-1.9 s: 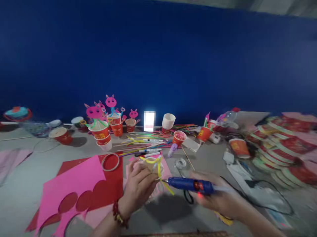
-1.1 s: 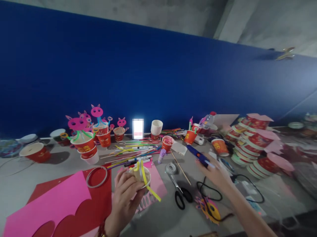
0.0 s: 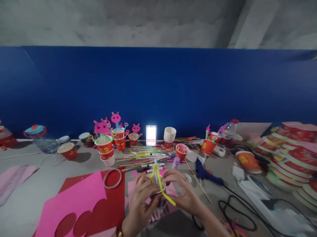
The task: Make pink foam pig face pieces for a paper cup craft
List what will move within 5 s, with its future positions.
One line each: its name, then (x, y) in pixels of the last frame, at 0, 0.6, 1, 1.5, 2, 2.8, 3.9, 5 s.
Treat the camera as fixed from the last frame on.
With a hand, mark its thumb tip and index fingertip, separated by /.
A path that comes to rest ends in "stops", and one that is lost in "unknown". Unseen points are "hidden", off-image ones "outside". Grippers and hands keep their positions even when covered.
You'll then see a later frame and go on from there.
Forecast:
red paper cup with yellow strips and straw: (158, 188) (163, 189) (163, 189) (164, 190) (164, 191) (162, 190) (161, 189) (164, 203)
left hand: (159, 193)/(163, 193) (163, 193)/(168, 196) (166, 197)/(167, 199) (163, 194)/(167, 199) (162, 195)/(167, 200) (157, 196)/(163, 198) (158, 193)/(160, 193) (157, 199)/(157, 197)
right hand: (164, 193)/(164, 183) (168, 195)/(167, 191) (169, 198)/(168, 194) (169, 200)/(168, 195) (167, 200)/(167, 196) (167, 202)/(164, 178) (165, 195)/(164, 194) (168, 213)/(163, 186)

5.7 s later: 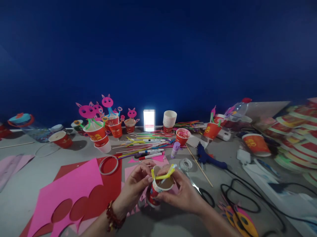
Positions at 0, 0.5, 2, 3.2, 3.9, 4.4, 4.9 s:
red paper cup with yellow strips and straw: (160, 186) (161, 184) (161, 185) (166, 194) (152, 181) (150, 181) (149, 181)
left hand: (153, 178)/(149, 175) (149, 180)/(155, 176) (158, 187)/(156, 171) (166, 207)/(164, 176) (158, 186)/(152, 169) (156, 185)/(150, 167) (155, 186)/(149, 167)
right hand: (157, 196)/(157, 176) (159, 193)/(160, 176) (172, 183)/(160, 177) (162, 178)/(162, 176) (170, 185)/(166, 173) (167, 190)/(158, 185) (166, 191)/(158, 190)

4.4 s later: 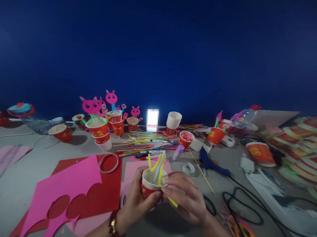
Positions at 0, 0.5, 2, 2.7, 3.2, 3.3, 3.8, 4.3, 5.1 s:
left hand: (159, 190)/(153, 170) (158, 191)/(153, 170) (157, 188)/(151, 171) (156, 187)/(150, 170) (155, 184)/(148, 168) (156, 184)/(148, 168) (156, 188)/(151, 170) (161, 193)/(151, 170) (156, 189)/(152, 169)
right hand: (172, 198)/(163, 191) (171, 198)/(163, 196) (173, 202)/(163, 197) (170, 196)/(161, 192) (166, 192)/(161, 185) (165, 191)/(163, 180) (167, 192)/(163, 187) (167, 193)/(163, 190) (162, 197)/(162, 196)

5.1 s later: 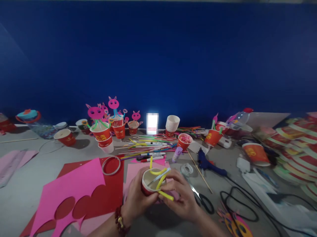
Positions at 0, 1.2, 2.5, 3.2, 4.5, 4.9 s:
blue hot glue gun: (205, 163) (207, 165) (203, 204) (191, 207) (192, 211) (210, 181)
right hand: (162, 195)/(162, 193) (221, 174)/(214, 161) (198, 214)/(197, 195) (187, 217)/(191, 218) (191, 227)/(199, 227) unknown

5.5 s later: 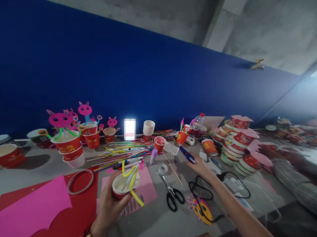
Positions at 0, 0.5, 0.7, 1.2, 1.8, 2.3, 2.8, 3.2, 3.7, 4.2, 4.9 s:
blue hot glue gun: (188, 155) (178, 161) stops
red paper cup with yellow strips and straw: (125, 185) (127, 185) (125, 187) (126, 187) (129, 189) (129, 208) (137, 204) (139, 208) stops
left hand: (131, 187)/(123, 173) (133, 188)/(126, 173) (133, 188)/(127, 174) (134, 193)/(128, 174) (136, 203)/(129, 177) (117, 216)/(142, 190) (134, 227)/(137, 193) outside/(139, 194) outside/(139, 195) outside/(140, 195) outside/(140, 193)
right hand: (186, 159)/(186, 158) (163, 181)/(159, 169) (138, 203)/(133, 188) (136, 198)/(134, 192) (137, 205)/(138, 195) (142, 185)/(140, 186) (141, 191)/(144, 190) (142, 190)/(143, 192) (141, 190)/(143, 192) (140, 192)/(142, 193) (140, 189)/(142, 191)

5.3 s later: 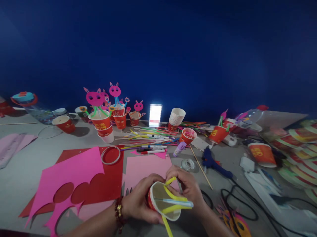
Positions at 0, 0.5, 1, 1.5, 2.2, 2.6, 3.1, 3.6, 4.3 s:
red paper cup with yellow strips and straw: (163, 201) (163, 200) (163, 197) (163, 196) (155, 182) (155, 183) (155, 185) stops
left hand: (163, 235)/(164, 185) (164, 232)/(164, 186) (164, 224)/(165, 184) (165, 222)/(166, 184) (162, 199)/(156, 169) (161, 202)/(156, 170) (159, 207)/(156, 171) (158, 209)/(157, 173) (158, 210)/(156, 171)
right hand: (165, 183)/(167, 186) (165, 184)/(167, 186) (166, 183)/(169, 186) (166, 181)/(168, 181) (168, 202)/(163, 193) (165, 200)/(162, 196) (165, 198)/(160, 199) (166, 201)/(159, 202) (167, 200)/(161, 202)

